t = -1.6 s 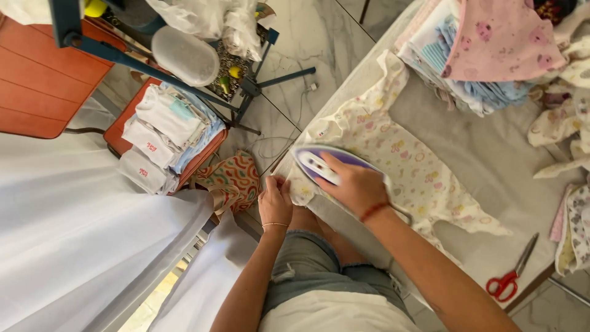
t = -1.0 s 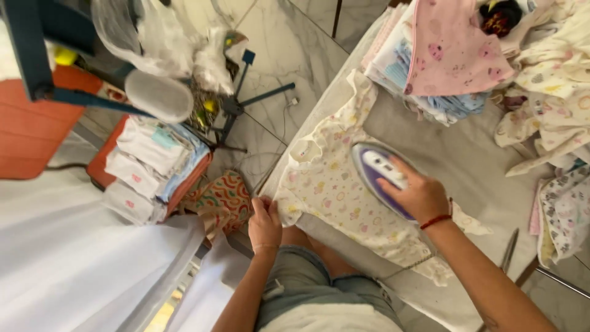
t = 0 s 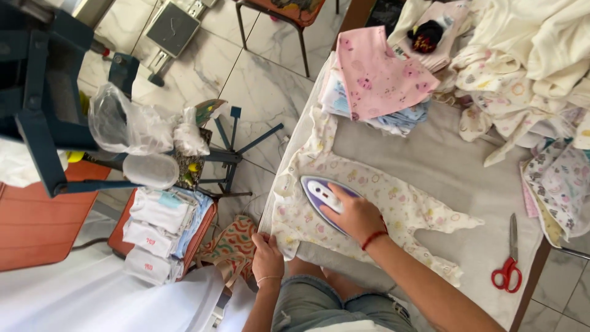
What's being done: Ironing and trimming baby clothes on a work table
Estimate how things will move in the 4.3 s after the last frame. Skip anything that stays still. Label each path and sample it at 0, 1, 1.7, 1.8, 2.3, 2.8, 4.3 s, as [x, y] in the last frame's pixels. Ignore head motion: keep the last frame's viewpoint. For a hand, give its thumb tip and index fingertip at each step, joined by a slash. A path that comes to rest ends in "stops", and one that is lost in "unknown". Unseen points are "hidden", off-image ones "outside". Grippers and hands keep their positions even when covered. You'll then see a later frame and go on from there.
purple and white iron: [332, 201] [329, 233] [380, 250] [369, 234] [401, 256] [408, 280] [465, 309]
cream patterned baby onesie: [369, 201] [353, 200] [355, 203] [361, 204] [414, 210] [394, 208] [445, 272]
left hand: [273, 237]/[268, 241] [275, 247]/[265, 248] [275, 246]/[273, 246] [277, 249]/[270, 244] [399, 241]/[389, 238] [460, 282]/[470, 282] [515, 303]/[507, 309]
right hand: [324, 209]/[330, 185] [317, 249]/[313, 225] [373, 256]/[383, 231] [359, 246]/[368, 222] [386, 255]/[398, 235] [416, 264]/[427, 262] [474, 305]/[481, 311]

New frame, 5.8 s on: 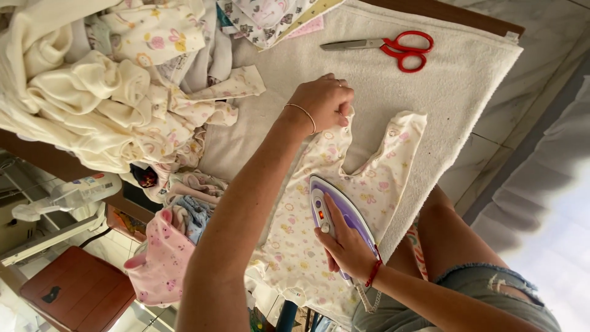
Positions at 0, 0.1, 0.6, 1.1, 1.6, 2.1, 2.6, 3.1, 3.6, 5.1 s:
purple and white iron: [339, 224] [339, 223] [337, 218] [337, 216] [338, 211] [310, 146] [298, 151] [283, 206] [289, 263] outside
cream patterned baby onesie: [313, 226] [310, 226] [309, 223] [310, 224] [314, 214] [334, 211] [334, 211] [334, 211] [334, 211] [324, 187]
left hand: [343, 125]/[337, 115] [351, 118]/[347, 110] [328, 144]/[325, 129] [342, 144]/[315, 125] [333, 99]/[344, 106] [315, 82]/[344, 61] [285, 73]/[285, 69] [281, 263]/[279, 256] [302, 288]/[275, 291] [351, 310]/[360, 315]
right hand: [317, 233]/[324, 195] [317, 232]/[324, 194] [315, 229]/[322, 192] [314, 227]/[321, 192] [319, 223]/[330, 189] [301, 144]/[330, 123] [300, 151]/[325, 128] [282, 209]/[295, 178] [288, 258]/[282, 228] outside

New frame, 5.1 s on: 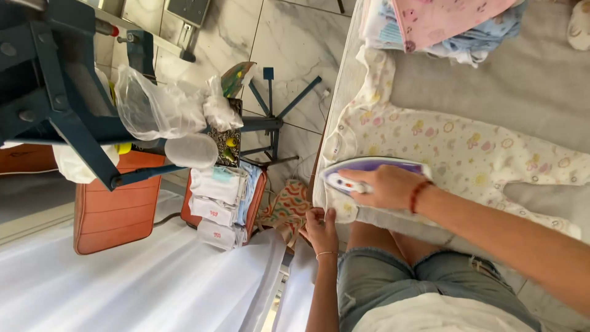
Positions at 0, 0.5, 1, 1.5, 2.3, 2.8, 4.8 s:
purple and white iron: [371, 178] [522, 234] outside outside outside outside outside
cream patterned baby onesie: [433, 155] [421, 165] [433, 171] [451, 196] [499, 271] [571, 139] [452, 194]
left hand: [332, 209]/[323, 215] [324, 214]/[320, 210] [374, 114]/[351, 109] [367, 186]/[356, 169] outside [467, 124]/[383, 149] [338, 222]/[343, 209]
right hand: [354, 197]/[336, 175] [499, 255]/[481, 222] outside outside outside outside [575, 208]/outside

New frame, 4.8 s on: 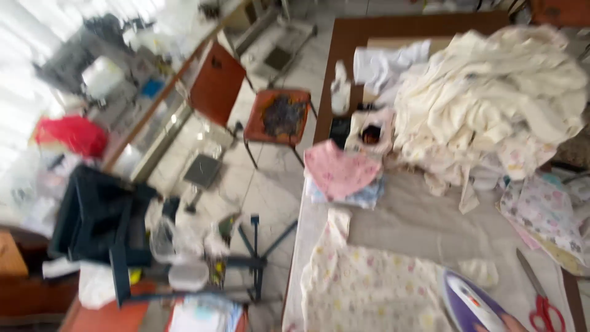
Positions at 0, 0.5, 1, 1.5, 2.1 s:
purple and white iron: [475, 306] [381, 271] [370, 279] [332, 303] [396, 302]
cream patterned baby onesie: [378, 290] [368, 291] [355, 293] [361, 279] [361, 282]
left hand: outside/[314, 324] outside outside outside outside
right hand: [442, 288]/[460, 283] [377, 278]/[396, 275] [364, 291]/[384, 287] [330, 326]/[348, 311] [400, 312]/[416, 307]

